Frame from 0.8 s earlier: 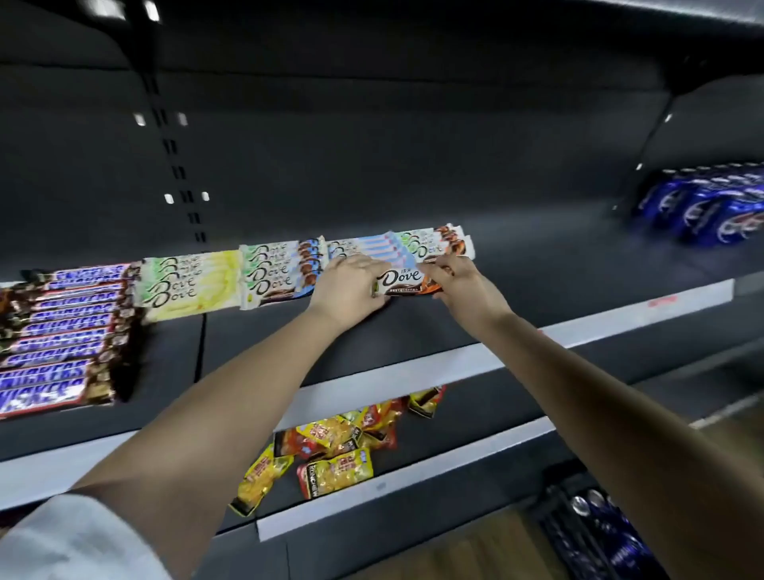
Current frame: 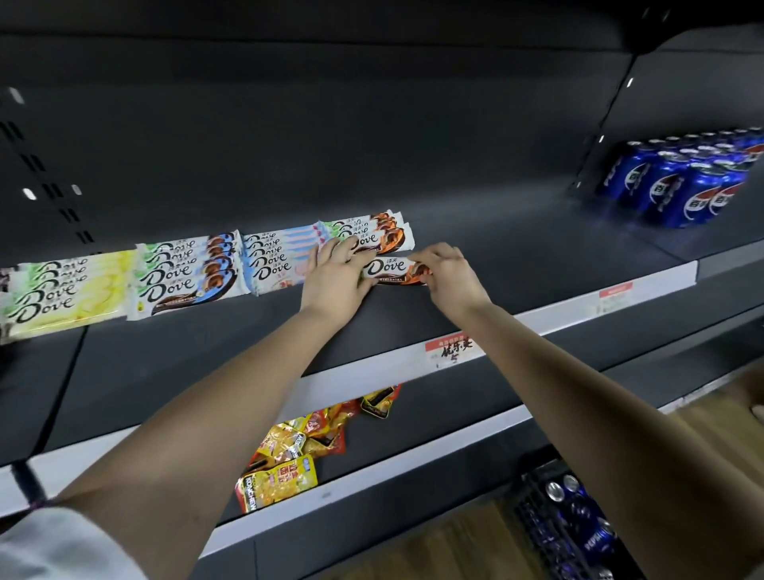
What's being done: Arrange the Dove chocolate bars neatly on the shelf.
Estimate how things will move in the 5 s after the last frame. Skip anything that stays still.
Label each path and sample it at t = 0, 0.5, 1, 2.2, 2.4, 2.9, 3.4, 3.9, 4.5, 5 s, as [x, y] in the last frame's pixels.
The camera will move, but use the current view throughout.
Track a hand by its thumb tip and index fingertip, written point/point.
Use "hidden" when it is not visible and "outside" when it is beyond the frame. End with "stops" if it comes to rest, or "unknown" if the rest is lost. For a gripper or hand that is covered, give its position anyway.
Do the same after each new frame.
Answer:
white and orange Dove chocolate bar: [393, 269] [378, 253] [370, 248] [367, 247] [367, 248] [378, 244] stops
left hand: [372, 274]/[372, 247] [354, 264]/[323, 234] [350, 265]/[341, 229] [352, 263]/[335, 234] [348, 265]/[329, 233] [156, 268]/[133, 229] outside outside outside outside
right hand: [434, 273]/[414, 251] [426, 258]/[400, 234] [414, 258]/[388, 229] [394, 247]/[391, 236] [382, 254]/[378, 243] [223, 250]/[219, 237] outside outside outside outside

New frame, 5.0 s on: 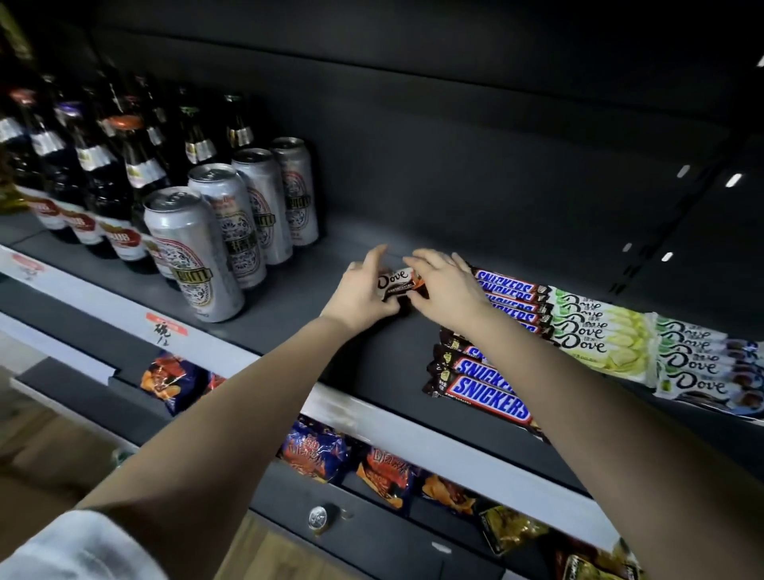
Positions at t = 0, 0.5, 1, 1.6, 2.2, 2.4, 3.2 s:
white and orange Dove chocolate bar: [398, 281] [391, 271] [538, 283] outside outside outside outside
left hand: [393, 300]/[384, 248] [376, 292]/[372, 258] [522, 297]/[522, 258] outside outside outside outside
right hand: [410, 288]/[405, 252] [404, 286]/[405, 247] [567, 303]/[562, 253] outside outside outside outside

